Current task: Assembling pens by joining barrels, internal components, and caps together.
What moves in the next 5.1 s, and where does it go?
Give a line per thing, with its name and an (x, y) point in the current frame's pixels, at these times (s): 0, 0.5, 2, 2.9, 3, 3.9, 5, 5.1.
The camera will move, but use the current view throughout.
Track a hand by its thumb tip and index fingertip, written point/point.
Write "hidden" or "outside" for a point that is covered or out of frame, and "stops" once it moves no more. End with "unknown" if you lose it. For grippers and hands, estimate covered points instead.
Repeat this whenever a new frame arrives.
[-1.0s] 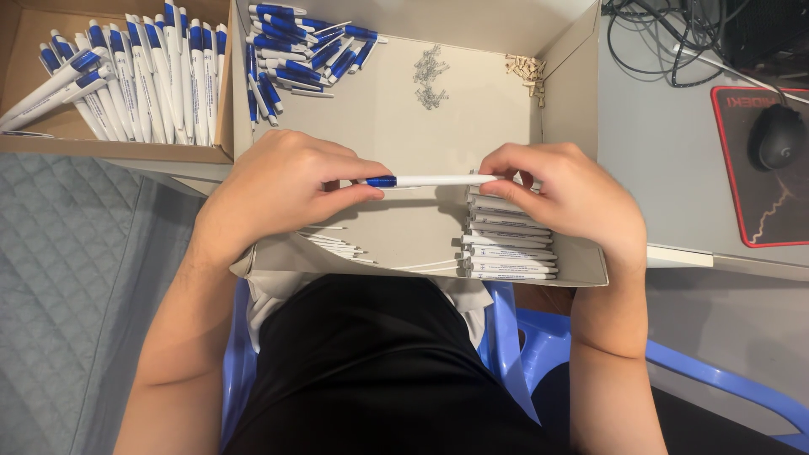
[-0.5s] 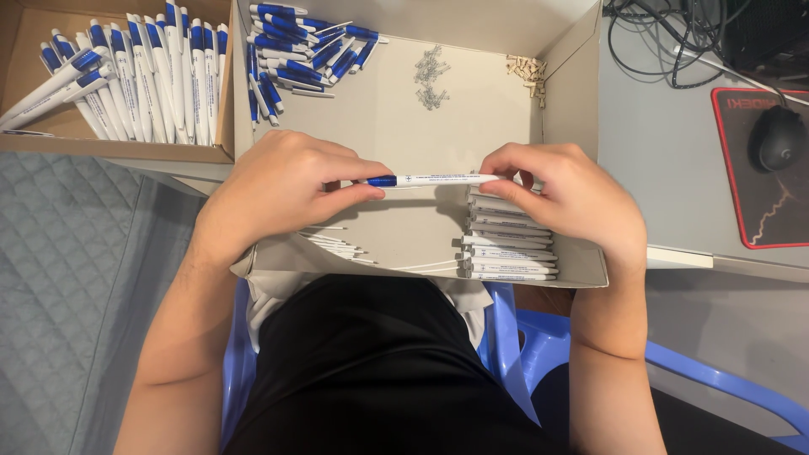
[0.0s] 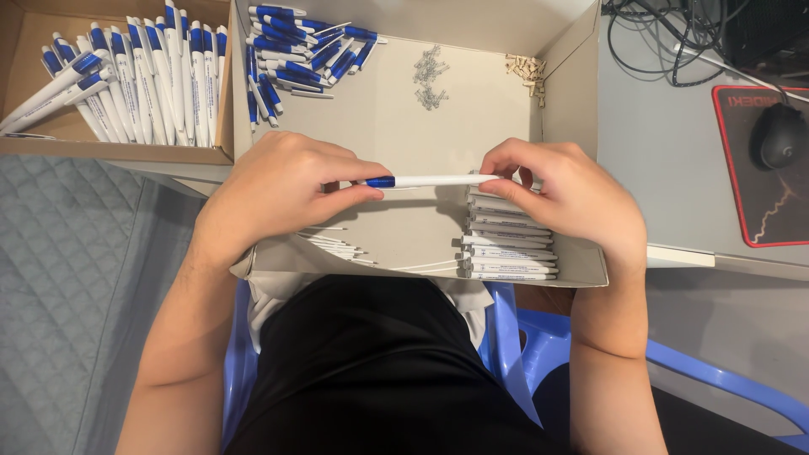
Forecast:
white pen with blue grip: (423, 181) (425, 179) (126, 63) (235, 62) stops
thin white ink refill: hidden hidden (337, 207) (337, 207) (337, 207) (354, 199) (393, 103) (412, 94)
left hand: (377, 190)/(384, 183) (377, 187)/(384, 183) outside/(75, 21) unknown
right hand: (484, 185)/(488, 181) (485, 187)/(485, 181) (485, 189)/(476, 181) (496, 186)/(481, 190) (504, 186)/(488, 195) (503, 188)/(493, 194) (495, 187)/(489, 195) (494, 188)/(488, 196)

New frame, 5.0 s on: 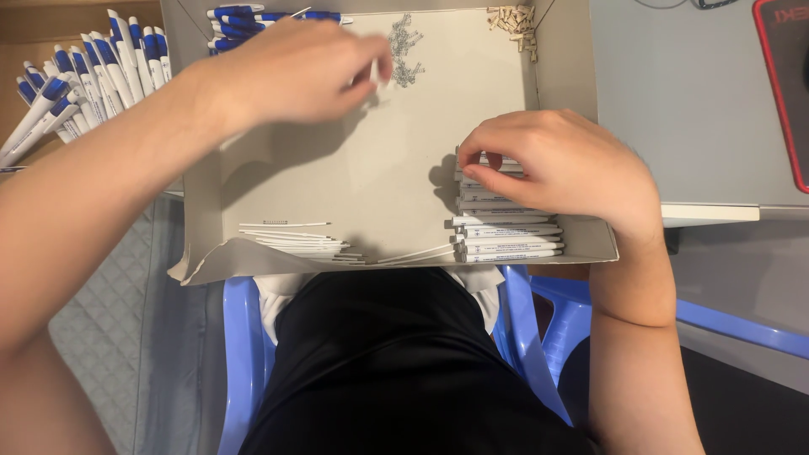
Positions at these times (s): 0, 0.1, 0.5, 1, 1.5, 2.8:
thin white ink refill: (354, 83) (375, 70) (416, 16) (411, 49) (410, 44) (340, 112)
white printed pen barrel: hidden hidden hidden (494, 152) (496, 150) (485, 114)
left hand: (364, 82)/(377, 83) (376, 63)/(394, 55) (429, 27)/(406, 34) (398, 74)/(398, 75) (404, 54)/(404, 55) (379, 124)/(362, 124)
right hand: (476, 164)/(472, 172) (475, 164)/(471, 173) (473, 166)/(472, 173) (471, 168)/(470, 175) (493, 157)/(492, 150) (488, 127)/(486, 109)

